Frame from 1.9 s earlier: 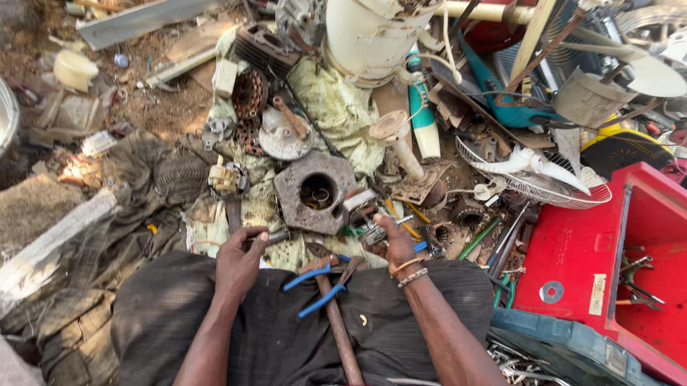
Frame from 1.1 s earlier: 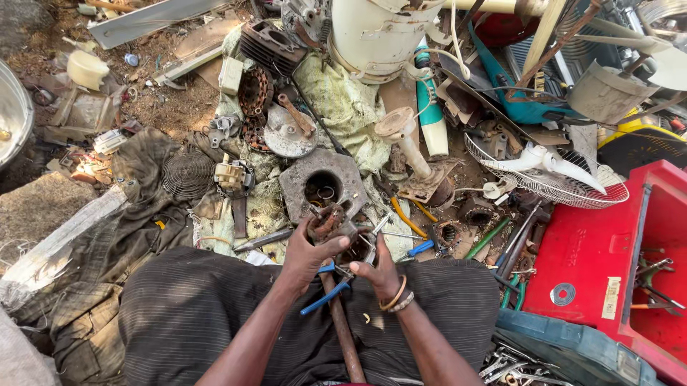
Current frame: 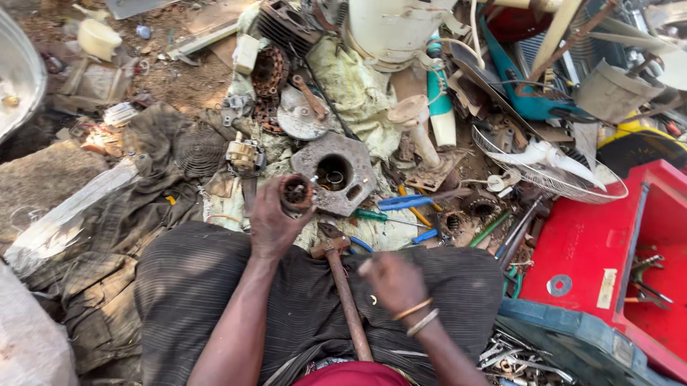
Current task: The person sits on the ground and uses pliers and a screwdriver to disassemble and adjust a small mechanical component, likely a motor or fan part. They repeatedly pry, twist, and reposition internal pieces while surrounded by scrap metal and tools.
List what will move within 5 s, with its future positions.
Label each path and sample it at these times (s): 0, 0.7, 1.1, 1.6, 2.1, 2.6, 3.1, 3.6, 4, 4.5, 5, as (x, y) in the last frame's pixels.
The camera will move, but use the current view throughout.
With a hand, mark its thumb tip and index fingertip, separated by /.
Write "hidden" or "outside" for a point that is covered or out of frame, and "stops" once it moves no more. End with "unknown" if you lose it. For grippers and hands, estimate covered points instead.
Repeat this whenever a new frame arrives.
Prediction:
copper-wound motor stator: (296, 193) (301, 196) (299, 197) (303, 198) (243, 186) (211, 188) (226, 199) stops
motor rotor with cross-shaped metal bracket: (311, 189) hidden hidden hidden (275, 223) (275, 223) (294, 233) (315, 203) (321, 199) (356, 164) (356, 167)
rusty hammer: (345, 292) (388, 250) (336, 243) (336, 248) (369, 258) (347, 287) stops
left hand: (314, 209)/(282, 176) (315, 209)/(286, 176) (314, 211)/(291, 179) (322, 212)/(296, 181) (250, 181)/(238, 175) (221, 178)/(203, 187) (291, 204)/(278, 198) (324, 214)/(316, 199) (330, 225)/(316, 186) (351, 196)/(329, 147) (347, 205)/(329, 157)
right hand: (365, 266)/(377, 259) (386, 289)/(385, 262) (335, 262)/(335, 259) (331, 262)/(335, 269) (364, 267)/(365, 281) (338, 275)/(346, 265) (313, 249)/(307, 211) (335, 227)/(338, 219) (344, 219)/(339, 220) (369, 255)/(366, 251) (331, 278)/(344, 265)

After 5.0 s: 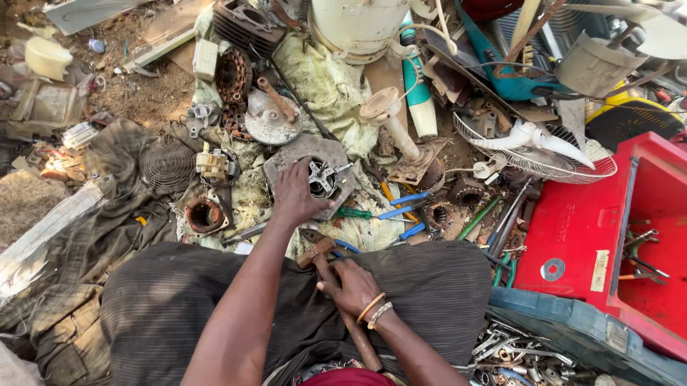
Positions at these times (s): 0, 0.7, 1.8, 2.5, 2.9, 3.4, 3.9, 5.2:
motor rotor with cross-shaped metal bracket: (321, 178) (228, 190) (236, 190) (196, 167) (229, 168) (257, 175) (255, 172) (248, 166)
rusty hammer: (336, 294) (318, 297) stops
steel chisel: (246, 234) hidden hidden (298, 258) (354, 264) (361, 245) (334, 215) (278, 192)
left hand: (331, 207)/(307, 159) (282, 212)/(222, 175) (293, 211)/(265, 167) (296, 207)/(245, 163) (311, 208)/(261, 162) (313, 206)/(267, 167) (318, 200)/(271, 171) (298, 193)/(263, 183)
right hand: (318, 284)/(332, 268) (333, 259)/(335, 253) (280, 263)/(277, 246) (307, 263)/(308, 252) (360, 279)/(349, 267) (362, 258)/(355, 252) (331, 222)/(323, 217) (267, 199)/(266, 207)

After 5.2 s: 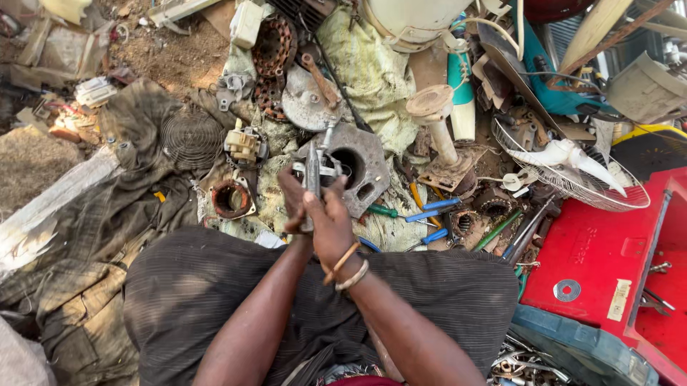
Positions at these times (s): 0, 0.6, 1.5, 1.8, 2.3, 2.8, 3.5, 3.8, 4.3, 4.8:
motor rotor with cross-shaped metal bracket: (320, 168) (296, 171) (329, 191) (319, 182) (364, 190) (359, 196) stops
blue-handled combination pliers: (365, 242) (365, 242) (358, 244) (392, 238) (411, 272) (385, 282) (374, 265) (372, 260) (377, 254) (376, 252)
steel chisel: (311, 184) (338, 228) (297, 222) (285, 221) stops
left hand: (329, 186)/(290, 170) (325, 182)/(277, 170) (345, 220)/(321, 171) (344, 206)/(307, 164) (355, 220)/(362, 180) (348, 223)/(360, 190) (348, 218)/(365, 196) (349, 217)/(364, 195) (346, 228)/(365, 197) (348, 228)/(366, 199)
right hand: (306, 193)/(301, 201) (334, 239)/(330, 239) (368, 255)/(365, 240) (403, 245)/(394, 230) (408, 284)/(398, 261) (385, 277)/(364, 255) (376, 259)/(355, 246) (374, 252)/(353, 241) (379, 250)/(355, 243) (378, 244)/(356, 233)

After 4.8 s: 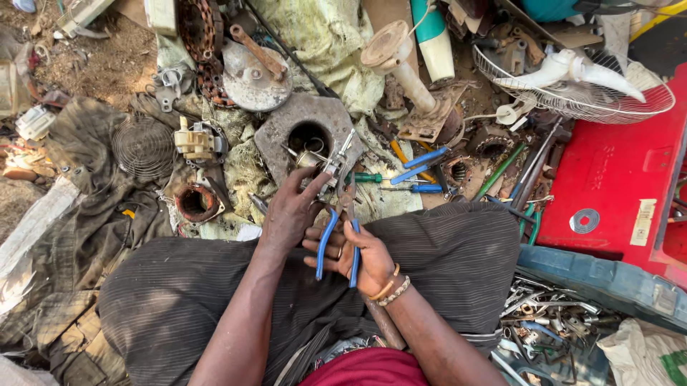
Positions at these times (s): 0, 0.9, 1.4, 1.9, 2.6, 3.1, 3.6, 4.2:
motor rotor with cross-shaped metal bracket: (324, 168) (330, 171) (330, 167) (341, 170) (299, 147) (299, 147) (307, 152) (307, 149)
blue-handled combination pliers: (341, 231) (345, 228) (368, 221) (383, 243) (308, 351) (363, 217) stops
left hand: (319, 206)/(328, 172) (323, 209)/(335, 171) (327, 203)/(334, 162) (343, 204)/(336, 171) outside/(78, 368) (30, 328)/outside (314, 186)/(278, 138) (297, 189)/(282, 168)
right hand: (351, 218)/(328, 210) (347, 213)/(335, 228) (367, 232)/(356, 242) (367, 262)/(366, 266) (302, 368)/(270, 349) (372, 212)/(364, 212) (370, 275)/(362, 262) (366, 186)/(359, 174)

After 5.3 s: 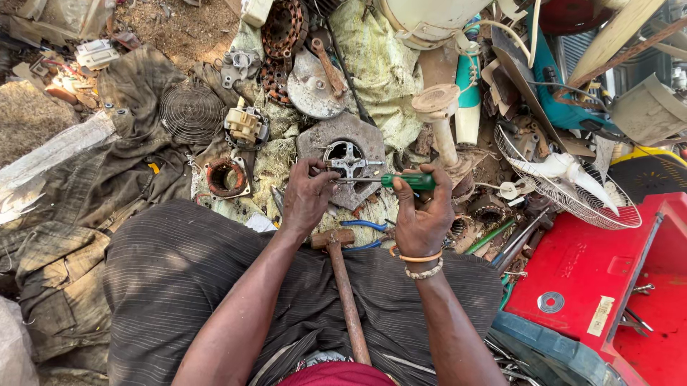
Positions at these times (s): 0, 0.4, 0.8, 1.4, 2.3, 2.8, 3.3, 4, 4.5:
green-handled screwdriver: (407, 181) (400, 184) (383, 188) (392, 185) (381, 189) (398, 171) (398, 173) (429, 202) (467, 248)
left hand: (335, 190)/(337, 181) (338, 192)/(330, 159) (335, 191)/(331, 153) (337, 193)/(331, 154) (335, 195)/(332, 157) (336, 191)/(330, 169) (334, 191)/(330, 174) (331, 188)/(330, 180) (336, 185)/(336, 177)
right hand: (398, 182)/(422, 167) (386, 182)/(410, 178) (377, 193)/(388, 185) (388, 195)/(407, 191) (376, 199)/(389, 185) (357, 178)/(377, 160) (359, 175)/(377, 159) (391, 193)/(393, 187) (436, 248)/(434, 244)

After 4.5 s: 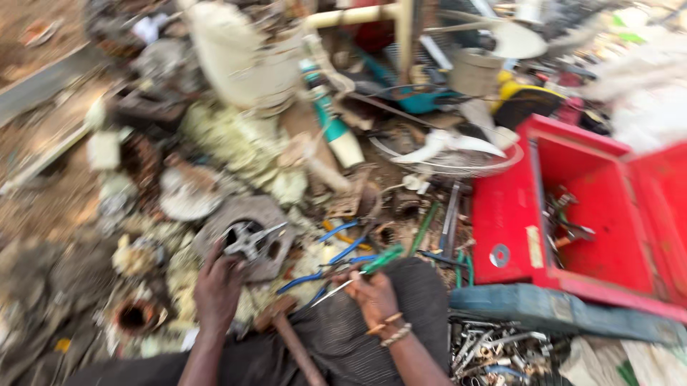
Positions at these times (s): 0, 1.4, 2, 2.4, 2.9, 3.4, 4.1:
motor rotor with cross-shaped metal bracket: (246, 240) (259, 237) (273, 239) (255, 240) (247, 254) stops
green-handled screwdriver: (379, 262) (359, 268) (363, 285) (386, 261) (381, 286) (346, 303) (331, 309)
left hand: (240, 267)/(236, 260) (246, 265)/(241, 256) (272, 252)/(266, 234) (260, 251)/(241, 225) (262, 280)/(268, 245) (268, 271)/(251, 246) (264, 268)/(251, 242)
right hand: (354, 276)/(353, 272) (347, 274)/(342, 267) (346, 296)/(348, 283) (387, 270)/(385, 249) (384, 294)/(379, 276) (351, 305)/(346, 296) (346, 304)/(331, 311)

